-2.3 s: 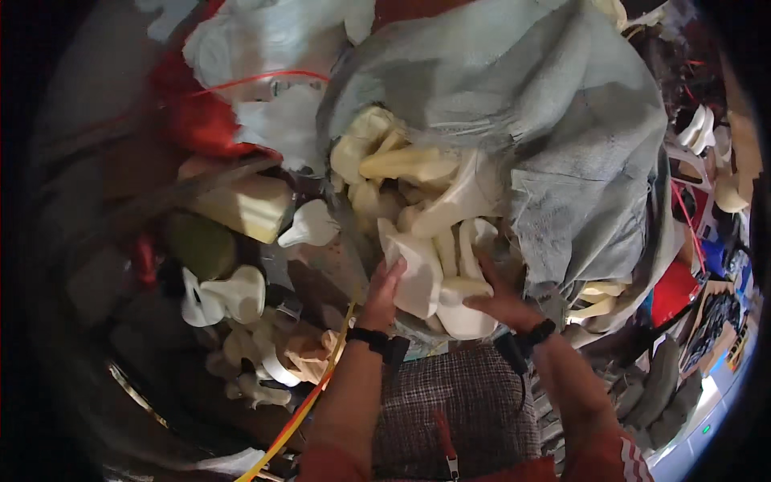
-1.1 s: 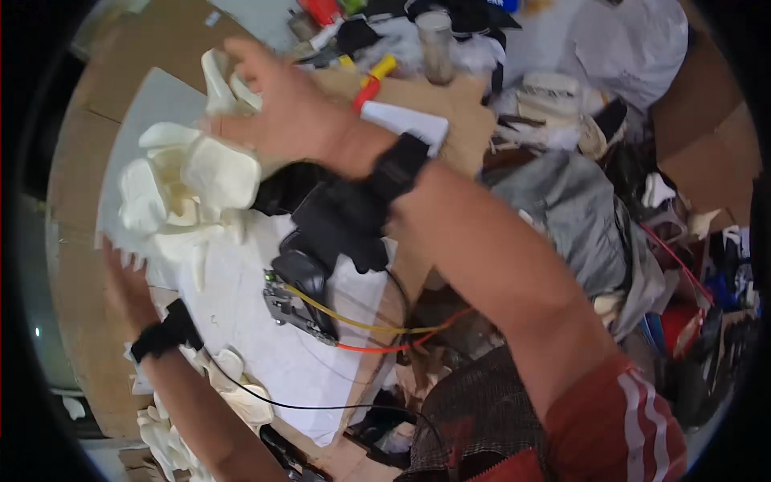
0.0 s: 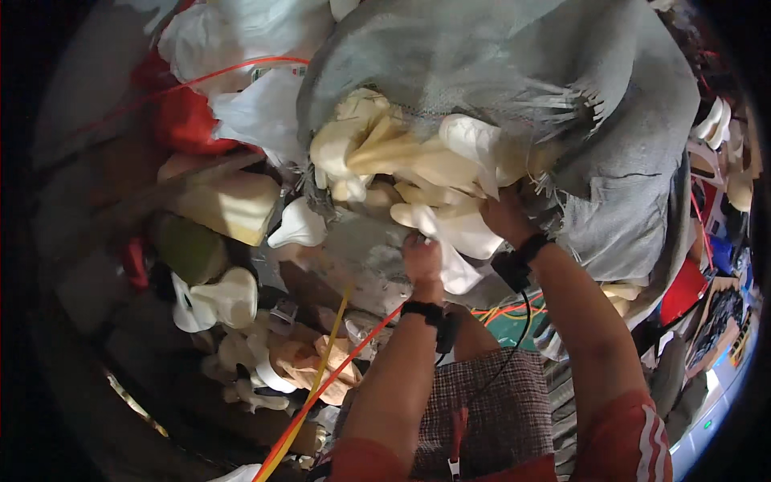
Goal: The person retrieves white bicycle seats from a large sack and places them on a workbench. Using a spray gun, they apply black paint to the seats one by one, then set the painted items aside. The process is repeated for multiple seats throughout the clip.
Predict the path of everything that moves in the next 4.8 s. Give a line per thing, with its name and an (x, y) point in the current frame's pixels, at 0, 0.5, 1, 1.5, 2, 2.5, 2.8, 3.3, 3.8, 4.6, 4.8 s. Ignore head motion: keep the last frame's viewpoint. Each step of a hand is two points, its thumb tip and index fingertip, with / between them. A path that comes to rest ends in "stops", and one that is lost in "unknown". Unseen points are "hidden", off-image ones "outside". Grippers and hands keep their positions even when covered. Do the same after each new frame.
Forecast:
bunch of white bicycle seats: (452, 231) (458, 252) (591, 452) hidden hidden hidden hidden hidden hidden hidden hidden
white foam bicycle seat: hidden hidden hidden hidden hidden hidden (126, 444) (124, 448) (150, 466) (155, 462) (133, 436)
left hand: (435, 241)/(428, 233) (444, 229)/(449, 227) outside/(559, 463) unknown
right hand: (486, 211)/(481, 197) (468, 246)/(468, 205) (575, 476)/(630, 423) unknown

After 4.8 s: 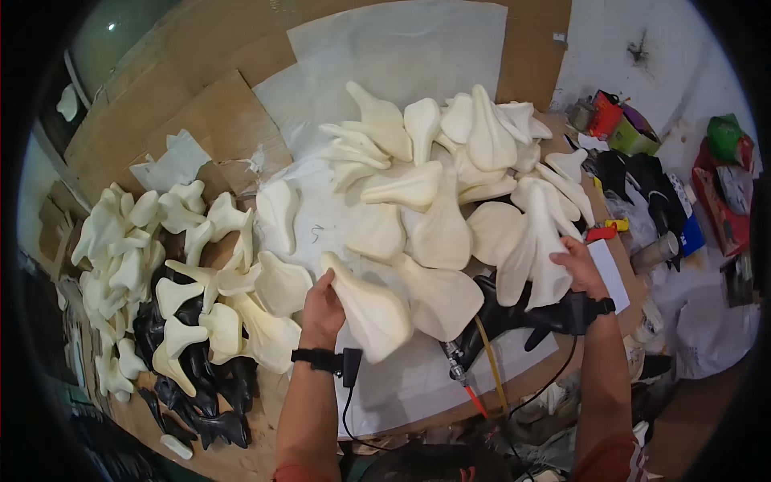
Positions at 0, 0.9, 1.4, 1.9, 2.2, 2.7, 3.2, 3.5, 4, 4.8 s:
white foam bicycle seat: (370, 312) (316, 370) (335, 378) (400, 387) (525, 414) (575, 447) (558, 439) (562, 439) (567, 438) (387, 379)
white foam bicycle seat: (538, 253) (505, 245) (544, 284) (515, 307) (588, 319) (612, 410) outside outside outside hidden
white foam bicycle seat: (376, 231) (279, 299) (304, 319) (378, 324) (579, 352) (618, 419) outside hidden hidden hidden
left hand: (330, 270)/(340, 264) (259, 350)/(267, 334) (281, 359)/(288, 342) (348, 364)/(351, 344) (535, 373)/(537, 355) (605, 413)/(602, 410) (575, 412)/(573, 410) (572, 417)/(573, 415) (573, 418)/(572, 417) (357, 342)/(347, 330)
right hand: (553, 256)/(550, 242) (513, 244)/(510, 214) (558, 280)/(542, 252) (531, 319)/(540, 274) (595, 350)/(606, 325) (610, 426)/(606, 420) outside outside outside (512, 396)/(509, 379)

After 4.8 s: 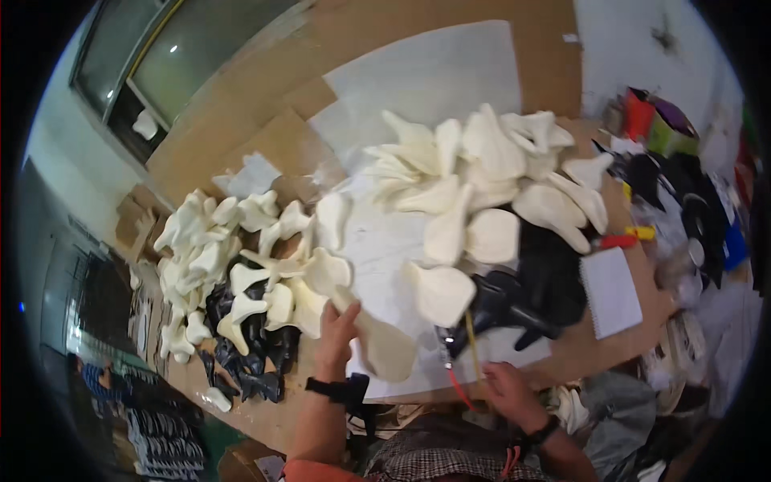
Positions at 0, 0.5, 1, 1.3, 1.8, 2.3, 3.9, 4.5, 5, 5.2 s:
metal spray gun: (445, 345) (445, 345) (447, 287) (453, 290) (416, 345) (447, 282) (460, 266) (467, 290) (474, 306) (494, 333)
white foam bicycle seat: (379, 341) (396, 309) (387, 314) (375, 298) (370, 272) (396, 258) hidden hidden hidden hidden
white foam bicycle seat: (333, 218) (333, 218) (333, 218) (333, 218) (333, 218) (333, 218) (325, 217) (380, 275) stops
left hand: (357, 304)/(355, 298) (359, 324)/(361, 324) (387, 327)/(380, 327) (368, 313)/(367, 304) (358, 294)/(357, 277) (382, 280)/(381, 263) (317, 247)/(320, 251) (345, 322)/(350, 322) (291, 299)/(294, 296) (355, 293)/(360, 293)
right hand: (484, 385)/(486, 368) (456, 331)/(441, 309) (458, 302)/(449, 283) (463, 305)/(460, 282) (414, 369)/(412, 323) (445, 312)/(441, 263) (450, 271)/(456, 261) (457, 311)/(462, 278) (456, 338)/(467, 297) (482, 360)/(488, 316)

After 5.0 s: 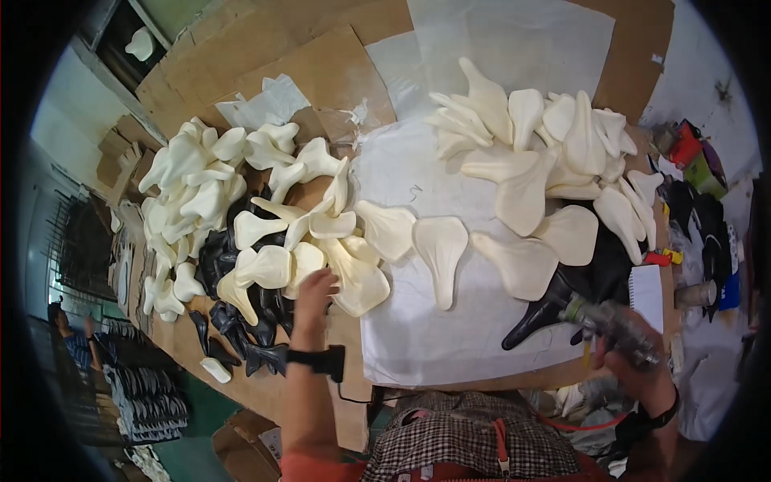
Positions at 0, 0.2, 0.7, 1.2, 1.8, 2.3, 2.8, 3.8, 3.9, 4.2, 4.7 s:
metal spray gun: (608, 329) (609, 350) (626, 322) (639, 330) (659, 291) (669, 272) (571, 282) (647, 203) (642, 204) (605, 240) (610, 236)
white foam bicycle seat: (441, 253) (441, 253) (268, 217) hidden hidden hidden hidden hidden hidden hidden hidden
white foam bicycle seat: (520, 265) (520, 265) (520, 265) (505, 258) hidden hidden hidden hidden hidden hidden hidden
white foam bicycle seat: (525, 196) (525, 196) (525, 196) (525, 196) (525, 196) (511, 203) (357, 218) hidden hidden hidden hidden
white foam bicycle seat: (499, 166) (499, 166) (499, 166) (499, 166) (499, 166) (499, 166) (499, 166) (494, 161) (495, 161) (454, 162) (392, 219)
left hand: (334, 278)/(334, 271) (408, 269)/(408, 268) (376, 255)/(383, 254) (491, 285)/(488, 286) (401, 185)/(392, 171) (479, 212)/(475, 202) (326, 241)/(321, 231) (508, 181)/(503, 157) (502, 175)/(497, 153) (430, 154)/(429, 149) (366, 209)/(363, 199)
right hand: (600, 362)/(603, 318) (604, 376)/(610, 336) (621, 345)/(626, 304) (638, 357)/(642, 316) (654, 321)/(659, 275) (668, 305)/(668, 261) (566, 303)/(570, 266) (650, 222)/(644, 192) (643, 222)/(636, 193) (607, 261)/(597, 232) (610, 260)/(604, 228)

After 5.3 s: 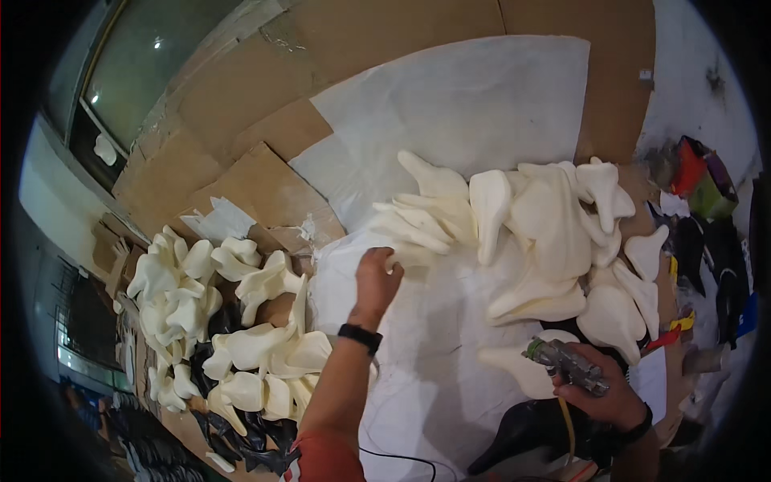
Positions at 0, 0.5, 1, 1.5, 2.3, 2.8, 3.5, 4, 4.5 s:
metal spray gun: (566, 365) (552, 430) (547, 434) (542, 407) (557, 358) (565, 351) (583, 328) (602, 327) (580, 345)
white foam bicycle seat: (407, 257) (398, 338) (395, 340) (231, 361) hidden hidden hidden hidden hidden
white foam bicycle seat: (407, 230) (407, 230) (407, 230) (407, 230) (314, 283) (253, 306) stops
white foam bicycle seat: (423, 218) (423, 218) (423, 218) (423, 218) (423, 218) (403, 267) hidden hidden hidden
white foam bicycle seat: (448, 214) (448, 214) (448, 214) (448, 214) (448, 214) (448, 214) (448, 214) (442, 236) (355, 305)
left hand: (397, 267)/(392, 251) (369, 328)/(355, 320) (397, 357)/(391, 341) (271, 368)/(265, 369) (301, 299)/(309, 294) (386, 294)/(389, 285) (364, 288)/(364, 286) (434, 256)/(429, 254) (351, 328)/(347, 322)
right hand: (560, 394)/(563, 351) (545, 460)/(547, 415) (543, 463)/(543, 419) (538, 435)/(542, 386) (551, 386)/(553, 343) (560, 380)/(557, 335) (579, 355)/(576, 311) (599, 356)/(597, 314) (580, 379)/(576, 333)

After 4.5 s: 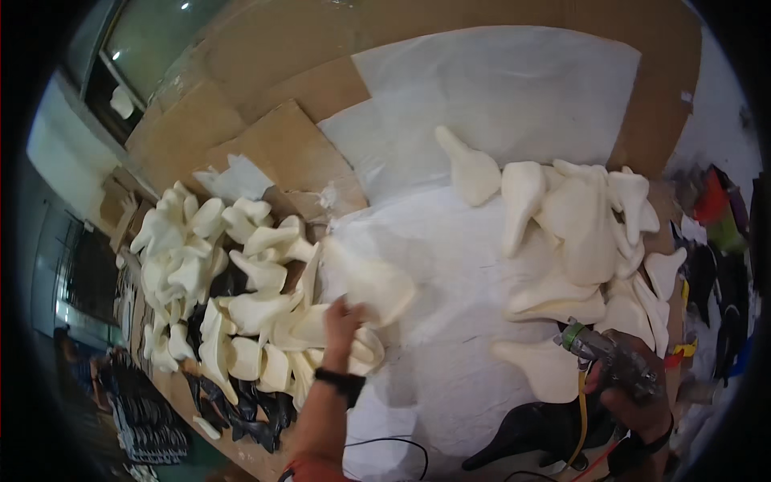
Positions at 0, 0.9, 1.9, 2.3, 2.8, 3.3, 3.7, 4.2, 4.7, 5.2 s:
metal spray gun: (606, 357) (604, 347) (616, 461) outside outside outside (659, 456) outside outside outside
white foam bicycle seat: (471, 170) (443, 237) (301, 331) hidden hidden hidden hidden hidden hidden hidden
white foam bicycle seat: (545, 368) (545, 368) (545, 368) (541, 361) (417, 405) hidden hidden hidden hidden hidden
white foam bicycle seat: (559, 302) (559, 302) (559, 302) (559, 302) (559, 302) (559, 302) (546, 302) (414, 380) (403, 395) (482, 438)
left hand: (361, 306)/(358, 300) (402, 218)/(417, 214) (344, 351)/(348, 346) (530, 370)/(523, 371) (406, 394)/(405, 388) (389, 352)/(387, 345) (551, 305)/(547, 306) (402, 394)/(393, 371) (388, 406)/(384, 383) (432, 436)/(437, 409)
right hand: (602, 393)/(603, 344) (596, 374)/(596, 333) outside/(613, 440) outside/(614, 467) outside outside (646, 481)/(664, 439) outside outside (491, 462)/(503, 428)

